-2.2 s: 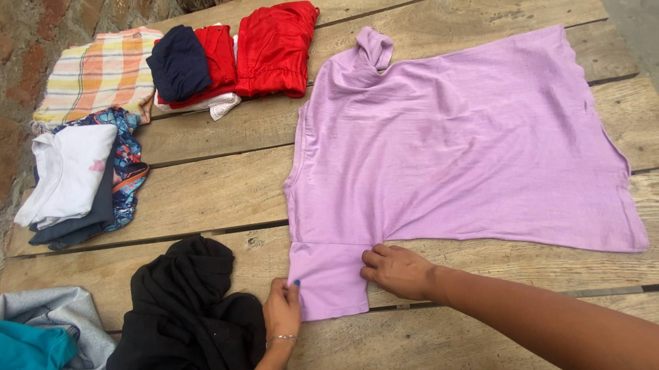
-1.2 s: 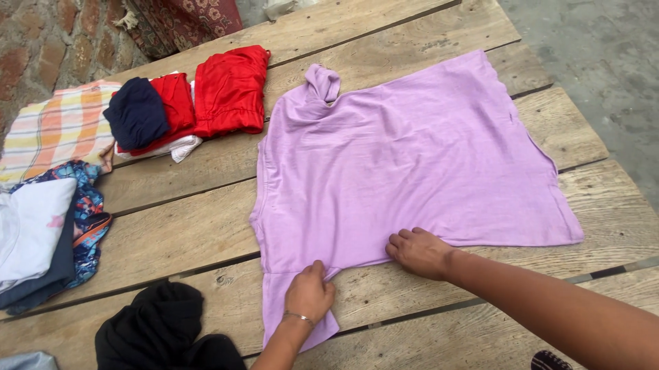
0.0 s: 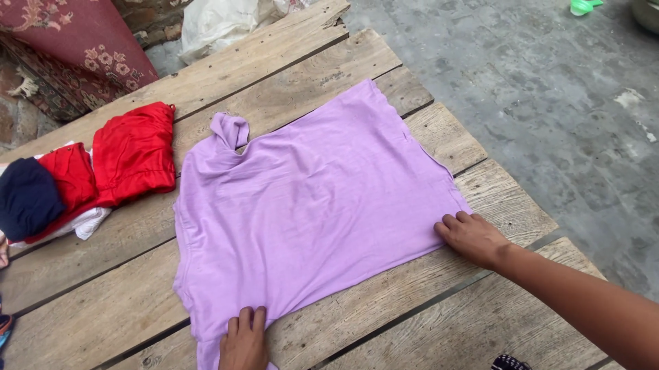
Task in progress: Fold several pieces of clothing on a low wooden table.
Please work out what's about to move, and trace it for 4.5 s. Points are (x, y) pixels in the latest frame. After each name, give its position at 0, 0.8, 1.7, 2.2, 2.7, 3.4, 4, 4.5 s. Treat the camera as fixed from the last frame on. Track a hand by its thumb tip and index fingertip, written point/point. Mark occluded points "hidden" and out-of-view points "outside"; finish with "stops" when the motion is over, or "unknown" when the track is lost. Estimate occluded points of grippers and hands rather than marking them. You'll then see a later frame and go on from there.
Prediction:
lilac t-shirt: (309, 214) (368, 269) (382, 258) (358, 241) (352, 251) (363, 275) (366, 254) (368, 241)
left hand: (259, 341)/(261, 304) (280, 349)/(283, 345) (221, 204)/(227, 208) (209, 196)/(214, 176) (204, 218)/(173, 170) (208, 253)/(197, 235) (160, 189)/(150, 175) (215, 196)/(192, 177)
right hand: (453, 238)/(443, 229) (474, 276)/(474, 272) (240, 194)/(245, 194) (235, 181)/(229, 176) (235, 191)/(210, 176) (271, 212)/(268, 194) (234, 162)/(236, 152) (268, 174)/(256, 159)

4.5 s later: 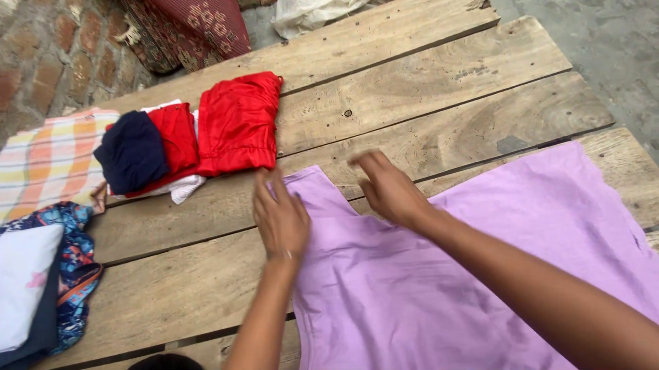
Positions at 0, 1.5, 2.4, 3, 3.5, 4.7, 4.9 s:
lilac t-shirt: (468, 283) (446, 254) (418, 258) (427, 262) (421, 265) (429, 235) (438, 239)
left hand: (296, 197)/(275, 172) (282, 142)/(279, 146) (348, 223)/(334, 194) (315, 236)/(301, 206) (277, 201)/(246, 208) (311, 353)/(326, 334) (286, 351)/(300, 332)
right hand: (365, 183)/(353, 163) (351, 229)/(343, 205) (485, 158)/(481, 155) (466, 204)/(472, 167) (506, 154)/(499, 141) (489, 364)/(459, 344) (480, 367)/(466, 348)

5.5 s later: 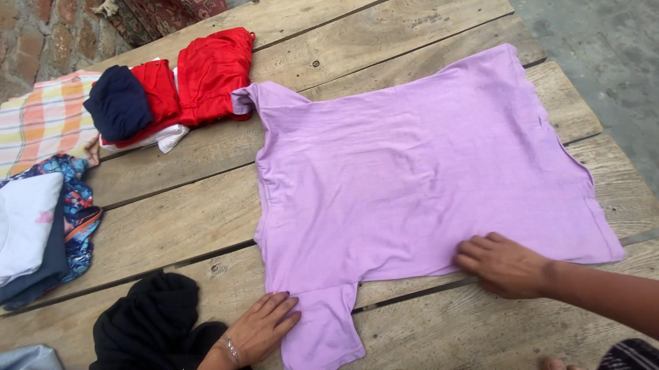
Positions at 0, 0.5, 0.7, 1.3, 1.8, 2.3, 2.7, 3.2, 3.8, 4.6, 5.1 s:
lilac t-shirt: (422, 180) (422, 182) (419, 181) (426, 180) (423, 182) (421, 178) (411, 169) (401, 168) (387, 171) (382, 164) (398, 160)
left hand: (279, 332)/(297, 311) (283, 306)/(293, 296) (275, 297)/(279, 292) (268, 309)/(295, 287) (268, 263)/(281, 260) (269, 308)/(292, 290) (255, 248)/(265, 253) (272, 251)/(251, 227) (347, 254)/(340, 240) (325, 222)/(316, 227) (313, 217)/(314, 213)
right hand: (472, 278)/(455, 260) (462, 279)/(455, 255) (455, 272)/(456, 264) (469, 278)/(459, 266) (463, 255)/(466, 241) (499, 275)/(492, 263) (469, 196)/(468, 194) (520, 225)/(509, 187) (550, 225)/(546, 208) (531, 150)/(526, 149) (557, 154)/(543, 144)

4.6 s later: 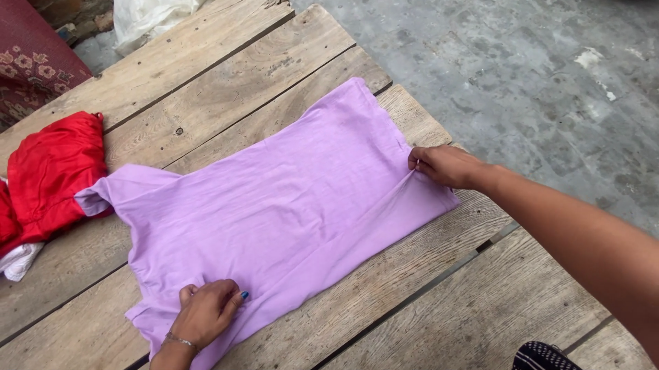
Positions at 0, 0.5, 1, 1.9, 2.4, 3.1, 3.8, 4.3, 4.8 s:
lilac t-shirt: (283, 218) (299, 208) (308, 201) (310, 197) (313, 200) (318, 199) (311, 202) (315, 201) (308, 197)
left hand: (240, 295)/(233, 301) (223, 295)/(226, 288) (236, 284)/(236, 280) (194, 338)/(176, 344) (191, 336)/(197, 333) (203, 331)/(198, 319) (190, 325)/(161, 303) (182, 299)/(160, 270) (182, 324)/(193, 319)
right hand: (417, 169)/(415, 168) (442, 167)/(429, 159) (308, 298)/(287, 292) (278, 331)/(239, 303) (278, 301)/(247, 304) (232, 282)/(239, 271) (226, 260)/(225, 251) (233, 256)/(228, 247) (256, 286)/(242, 293)

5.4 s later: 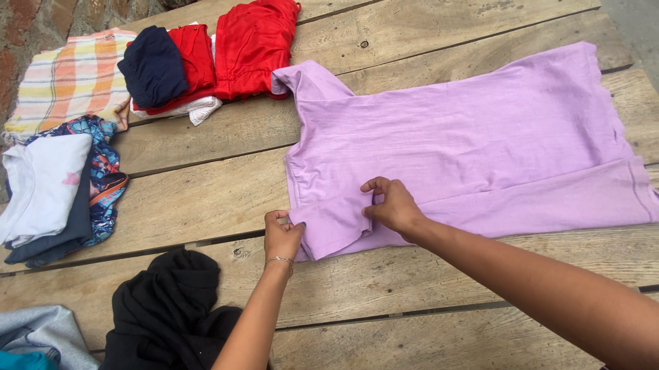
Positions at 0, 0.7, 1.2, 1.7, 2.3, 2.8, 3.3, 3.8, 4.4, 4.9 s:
lilac t-shirt: (448, 159) (449, 162) (444, 163) (421, 167) (423, 163) (424, 165) (429, 167) (451, 172) (445, 171) (427, 173)
left hand: (303, 226)/(285, 215) (291, 229)/(301, 209) (354, 211)/(362, 199) (382, 216)/(384, 209) (383, 205)/(383, 199) (418, 244)/(402, 200) (402, 244)/(391, 199) (365, 257)/(376, 216) (312, 268)/(328, 236) (299, 264)/(312, 238)
right hand: (366, 212)/(364, 193) (371, 223)/(360, 194) (484, 187)/(467, 177) (555, 183)/(543, 173) (561, 162)/(551, 149) (494, 229)/(489, 188) (510, 222)/(508, 182) (549, 250)/(522, 211) (523, 241)/(488, 216) (504, 230)/(479, 213)

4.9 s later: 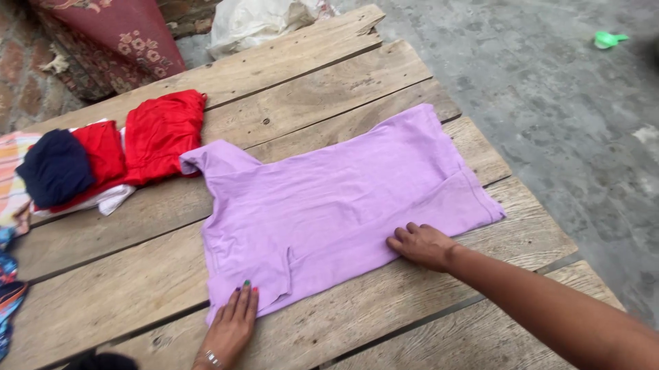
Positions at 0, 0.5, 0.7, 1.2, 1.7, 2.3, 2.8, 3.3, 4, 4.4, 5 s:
lilac t-shirt: (340, 211) (344, 238) (344, 238) (341, 222) (350, 222) (360, 225) (364, 225) stops
left hand: (241, 316)/(252, 287) (247, 335)/(256, 313) (278, 263)/(285, 248) (344, 183)/(345, 162) (299, 196)/(295, 175) (250, 211)/(245, 193) (235, 201)/(230, 205) (242, 216)/(236, 235) (233, 224)/(234, 228) (255, 197)/(245, 198) (237, 202)/(228, 196)
right hand: (415, 249)/(394, 237) (429, 279)/(412, 267) (403, 219)/(400, 216) (389, 164)/(383, 146) (388, 160)/(386, 138) (331, 187)/(318, 170) (308, 193)/(299, 175) (285, 196)/(280, 184) (286, 201)/(281, 187) (303, 189)/(304, 179) (290, 178)/(296, 178)

